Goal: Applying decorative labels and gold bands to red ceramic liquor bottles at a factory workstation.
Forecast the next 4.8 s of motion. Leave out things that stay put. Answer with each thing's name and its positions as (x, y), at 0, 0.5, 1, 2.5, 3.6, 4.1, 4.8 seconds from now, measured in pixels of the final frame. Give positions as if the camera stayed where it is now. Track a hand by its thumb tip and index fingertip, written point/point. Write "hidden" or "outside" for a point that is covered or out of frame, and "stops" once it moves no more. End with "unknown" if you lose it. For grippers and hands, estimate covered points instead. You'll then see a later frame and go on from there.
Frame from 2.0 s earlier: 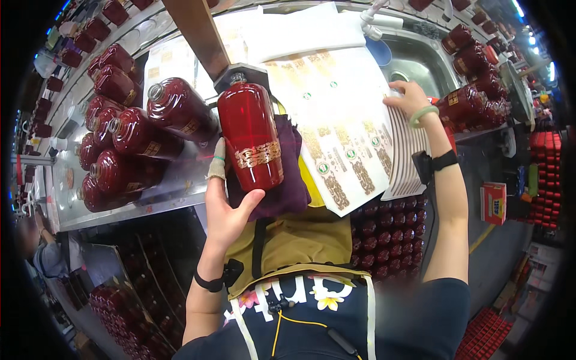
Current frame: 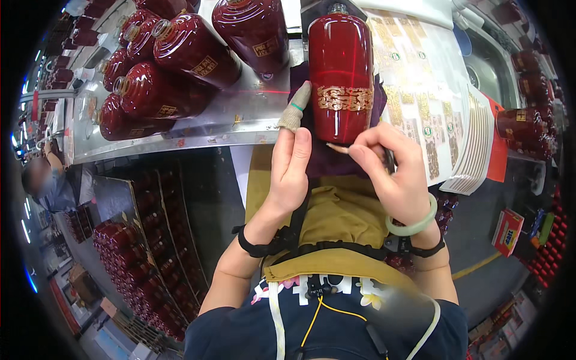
thin gold band strip: (338, 148) (344, 139) (346, 139) (352, 141) stops
small dark gray squeegee card: (389, 160) (394, 152) (393, 153) (410, 150) (407, 144) stops
right hand: (355, 148)/(361, 148) (358, 141)/(369, 143) (358, 142)/(368, 144) (374, 147)/(379, 147) (373, 137)/(380, 141) stops

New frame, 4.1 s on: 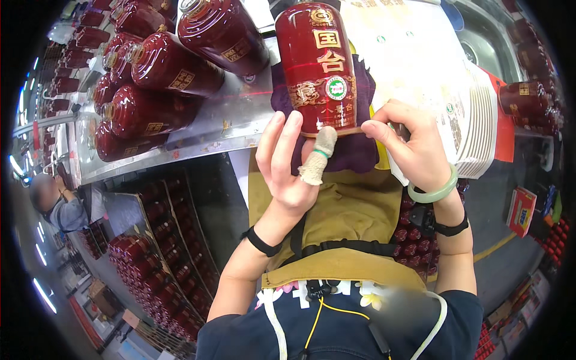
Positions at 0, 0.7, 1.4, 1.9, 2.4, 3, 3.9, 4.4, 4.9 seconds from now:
thin gold band strip: (347, 131) (345, 132) (348, 131) (339, 134) (334, 134) (336, 134) (336, 135) (343, 132) (332, 135)
small dark gray squeegee card: (401, 131) (398, 132) (398, 132) (398, 134) (397, 134) (395, 134) (394, 133) (392, 132) (383, 125)
left hand: (314, 136)/(319, 125) (315, 135)/(320, 128) (322, 136)/(327, 128) (314, 135)/(311, 125) (310, 131)/(304, 123) (313, 130)/(311, 122) (308, 137)/(311, 128) (321, 136)/(321, 128) (308, 136)/(308, 127)
right hand: (366, 128)/(374, 129) (362, 129)/(372, 129) (362, 129)/(372, 129) (362, 132)/(372, 130) (359, 129)/(370, 130) (358, 132)/(369, 130) (355, 130)/(368, 128) (356, 128)/(367, 128) (345, 124)/(356, 123)

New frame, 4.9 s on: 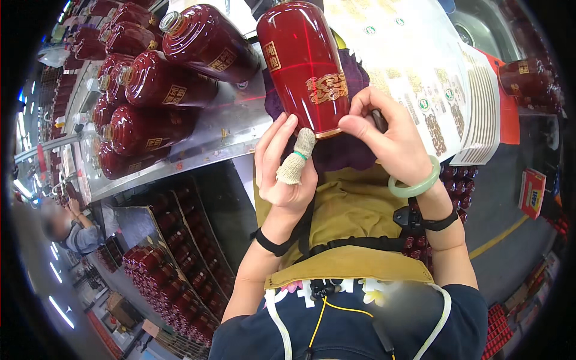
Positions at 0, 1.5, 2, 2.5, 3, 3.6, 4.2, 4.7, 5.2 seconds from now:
red liquor bottle with gold decals: (304, 69) (303, 68) (301, 68) (301, 70) (303, 71) (407, 160) (527, 120) (528, 119) (521, 89)
thin gold band strip: (328, 134) (317, 132) (314, 132) (319, 133) (317, 133) hidden hidden hidden hidden
small dark gray squeegee card: (379, 120) (358, 145) (351, 147) (357, 147) (368, 122) (495, 133) hidden hidden hidden
left hand: (305, 137)/(304, 128) (298, 133)/(282, 104) (301, 129)/(284, 92) (305, 130)/(280, 96) (293, 97)/(255, 63) (427, 196)/(428, 128) (417, 165)/(431, 111) (384, 168)/(389, 117) (151, 154)/(106, 156)
right hand: (340, 122)/(352, 119) (359, 121)/(360, 116) (355, 121)/(355, 116) (362, 126)/(362, 121) (371, 105)/(362, 99) (469, 123)/(473, 118) (550, 120)/(550, 125) (551, 115)/(551, 119) (536, 67)/(536, 64)

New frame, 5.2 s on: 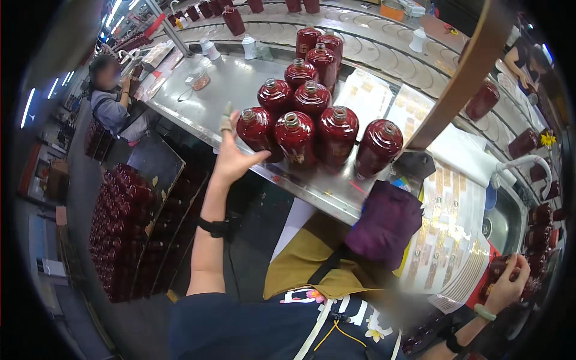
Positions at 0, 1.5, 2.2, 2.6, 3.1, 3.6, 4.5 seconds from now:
red liquor bottle with gold decals: (500, 273) (501, 296) stops
red liquor bottle with gold decals: (258, 133) (402, 204) stops
left hand: (266, 149)/(234, 108) (396, 190)/(395, 187) (381, 193)/(381, 174) (383, 195)/(386, 179) (377, 193)/(381, 179) (378, 194)/(382, 181) (378, 210)/(375, 179)
right hand: (516, 259)/(519, 258) (405, 244)/(427, 211) (484, 241)/(484, 239) (486, 246)/(487, 238) (480, 242)/(480, 231) (479, 240)/(479, 234) (477, 240)/(482, 236)

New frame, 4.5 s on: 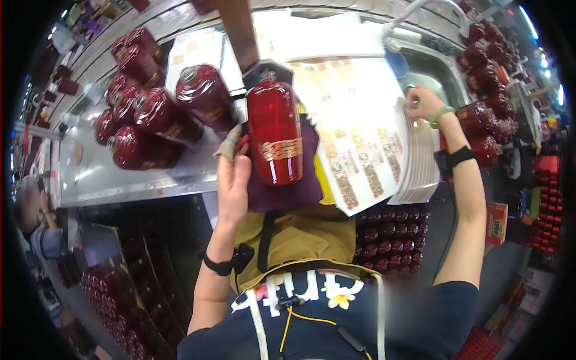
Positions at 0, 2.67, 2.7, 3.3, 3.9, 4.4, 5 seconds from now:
sheet of gold strip decals: (418, 155) (378, 131) stops
thin gold band strip: hidden (285, 177) (285, 177) (287, 178) (287, 178) (290, 178) (298, 175)
left hand: (249, 158)/(235, 128) (272, 174)/(249, 140) (271, 173)/(249, 140) (274, 175)/(250, 141) (273, 174)/(250, 141) (275, 183)/(272, 174) (274, 181)/(281, 173)
right hand: (410, 112)/(413, 105) (300, 175)/(309, 175) (300, 175)/(309, 175) (300, 176)/(308, 177) (300, 175)/(309, 177) (299, 174)/(310, 177) (313, 175)/(318, 174)

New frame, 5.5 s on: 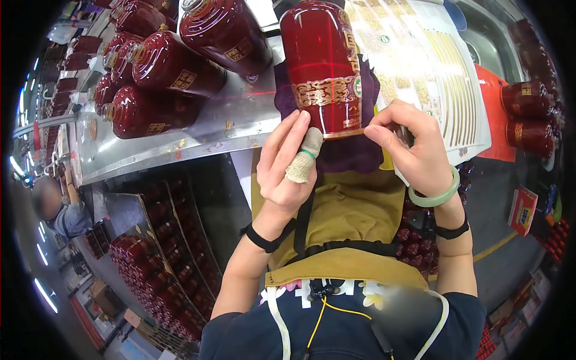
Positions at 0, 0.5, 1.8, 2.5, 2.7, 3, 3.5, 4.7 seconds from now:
thin gold band strip: (344, 134) (359, 130) (352, 132) (351, 132) (354, 130) (343, 134) (341, 134) (346, 133)
left hand: (309, 135)/(309, 128) (330, 137)/(332, 128) (319, 136)/(328, 126) (315, 137)/(327, 124) (329, 133)/(334, 127) (315, 133)/(313, 126) (317, 131)/(316, 129) (311, 139)/(321, 128)

